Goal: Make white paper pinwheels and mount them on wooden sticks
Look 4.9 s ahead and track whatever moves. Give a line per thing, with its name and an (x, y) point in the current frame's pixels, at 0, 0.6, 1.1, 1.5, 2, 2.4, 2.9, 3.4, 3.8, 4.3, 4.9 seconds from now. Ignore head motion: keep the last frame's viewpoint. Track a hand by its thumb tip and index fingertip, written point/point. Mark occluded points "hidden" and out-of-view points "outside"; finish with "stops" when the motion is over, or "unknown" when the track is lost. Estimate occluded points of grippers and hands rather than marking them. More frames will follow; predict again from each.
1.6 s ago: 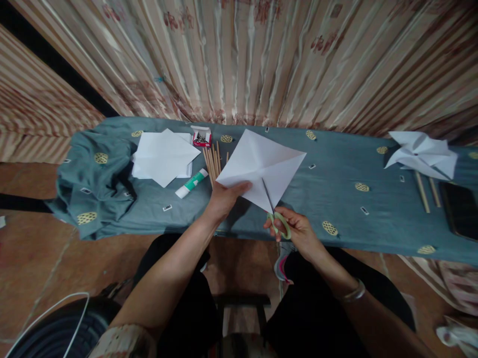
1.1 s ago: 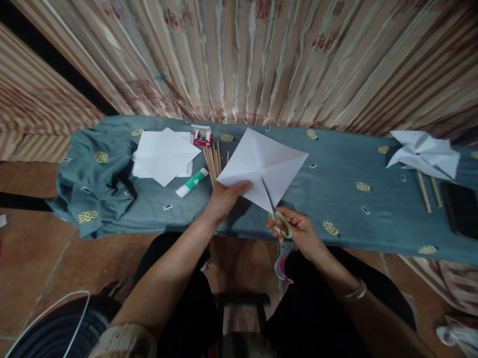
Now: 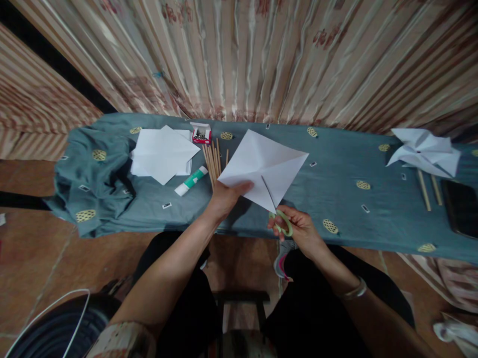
creased white paper square: (262, 168) (261, 167) (258, 172) (269, 203) (291, 168) (262, 163) (245, 148) (251, 152) stops
green-handled scissors: (276, 209) (274, 212) (342, 187) (307, 187) (331, 174) (314, 175) (278, 210) (273, 209) stops
left hand: (255, 183)/(247, 169) (253, 180)/(245, 166) (247, 180)/(242, 168) (261, 195)/(257, 194) (270, 192)/(270, 188) (268, 185)/(258, 171) (253, 172)/(241, 155) (257, 176)/(242, 156) stops
right hand: (273, 217)/(270, 220) (274, 220)/(264, 220) (347, 197)/(320, 191) (291, 195)/(296, 194) (311, 176)/(313, 175) (307, 176)/(297, 182) (285, 220)/(263, 218) (275, 219)/(260, 218) stops

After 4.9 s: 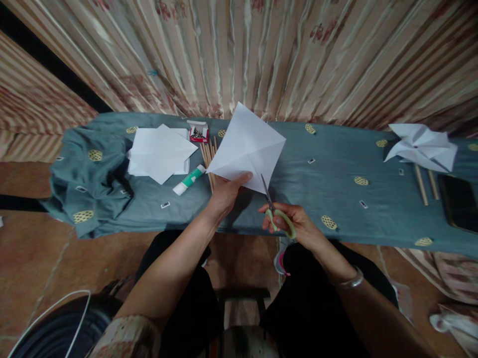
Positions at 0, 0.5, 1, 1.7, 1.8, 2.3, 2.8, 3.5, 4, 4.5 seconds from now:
creased white paper square: (247, 151) (247, 151) (246, 151) (253, 154) (257, 157) (257, 160) (259, 160) (261, 160) stops
left hand: (254, 174)/(241, 156) (254, 173)/(241, 156) (253, 173)/(241, 156) (257, 178)/(245, 162) (257, 178)/(245, 162) (261, 182)/(250, 168) (261, 183)/(251, 171) (264, 184)/(254, 169) (266, 187)/(257, 173) (265, 185)/(256, 173)

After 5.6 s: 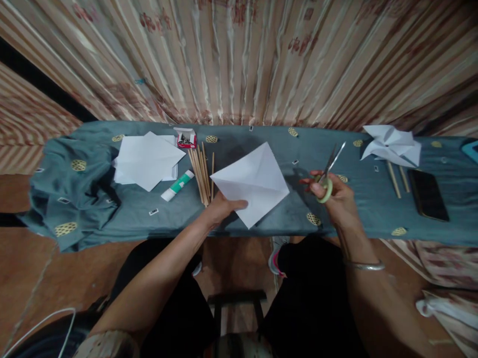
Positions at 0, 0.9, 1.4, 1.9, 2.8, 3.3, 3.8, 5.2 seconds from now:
creased white paper square: (253, 185) (256, 181) (235, 161) (231, 161) (234, 162) stops
green-handled scissors: (326, 175) (291, 174) (273, 187) (259, 208) stops
left hand: (249, 203)/(244, 189) (256, 194)/(254, 190) (229, 172)/(224, 165) (226, 168)/(223, 166) (233, 176)/(227, 166) (236, 181)/(228, 166) (236, 181)/(228, 167) (239, 184)/(232, 172)
right hand: (308, 185)/(309, 176) (272, 182)/(279, 183) (273, 187)/(263, 194) (260, 215)/(251, 220) (257, 219)/(252, 222) (256, 221)/(251, 222) (254, 222)/(250, 221) (250, 222)/(249, 221)

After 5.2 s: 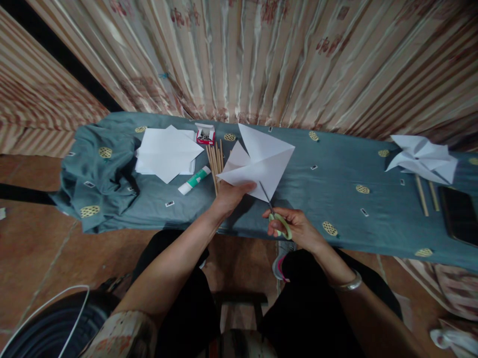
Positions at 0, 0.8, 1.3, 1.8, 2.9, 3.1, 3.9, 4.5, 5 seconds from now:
creased white paper square: (255, 162) (259, 165) (262, 168) (265, 170) (264, 172) (263, 172) (266, 180) (279, 189) (276, 190)
green-handled scissors: (273, 210) (272, 209) (274, 209) (275, 209) (275, 210) (275, 210) (346, 181) (310, 185) (311, 183)
left hand: (257, 184)/(250, 171) (260, 187)/(251, 168) (262, 191)/(255, 173) (264, 193)/(257, 179) (265, 194)/(257, 182) (265, 194)/(258, 182) (262, 201)/(259, 188) (255, 173)/(269, 183) (270, 202)/(276, 196)
right hand: (267, 223)/(263, 222) (267, 221)/(264, 220) (265, 222)/(264, 219) (267, 220)/(264, 219) (266, 220)/(266, 220) (266, 219)/(266, 220) (336, 186)/(327, 183) (292, 191)/(299, 193) (294, 185)/(298, 189)

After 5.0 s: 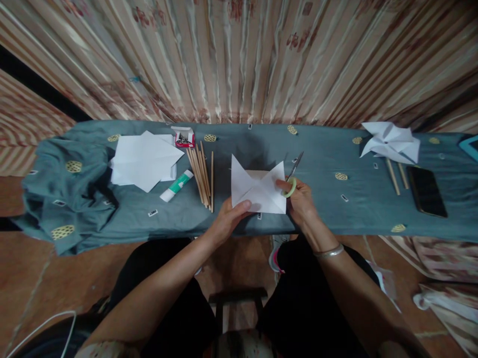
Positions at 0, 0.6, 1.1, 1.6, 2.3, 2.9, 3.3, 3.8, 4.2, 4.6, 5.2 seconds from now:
creased white paper square: (258, 188) (247, 188) (241, 177) (245, 181) stops
green-handled scissors: (291, 177) (280, 181) (287, 213) (270, 227) stops
left hand: (250, 201)/(258, 193) (256, 200)/(253, 191) (241, 187)/(235, 179) (248, 194)/(240, 182) (258, 205)/(253, 200) (259, 204)/(252, 200) (259, 204)/(253, 201) (258, 204)/(253, 201) (259, 203)/(252, 201) (259, 203)/(252, 199) (259, 202)/(252, 196)
right hand: (275, 181)/(280, 184) (265, 185)/(273, 191) (292, 221)/(275, 223) (272, 239)/(262, 239) (271, 236)/(261, 236) (269, 234)/(260, 237) (269, 235)/(261, 237) (269, 234)/(260, 239) (267, 235)/(261, 235) (267, 237)/(264, 237) (267, 236)/(265, 237)

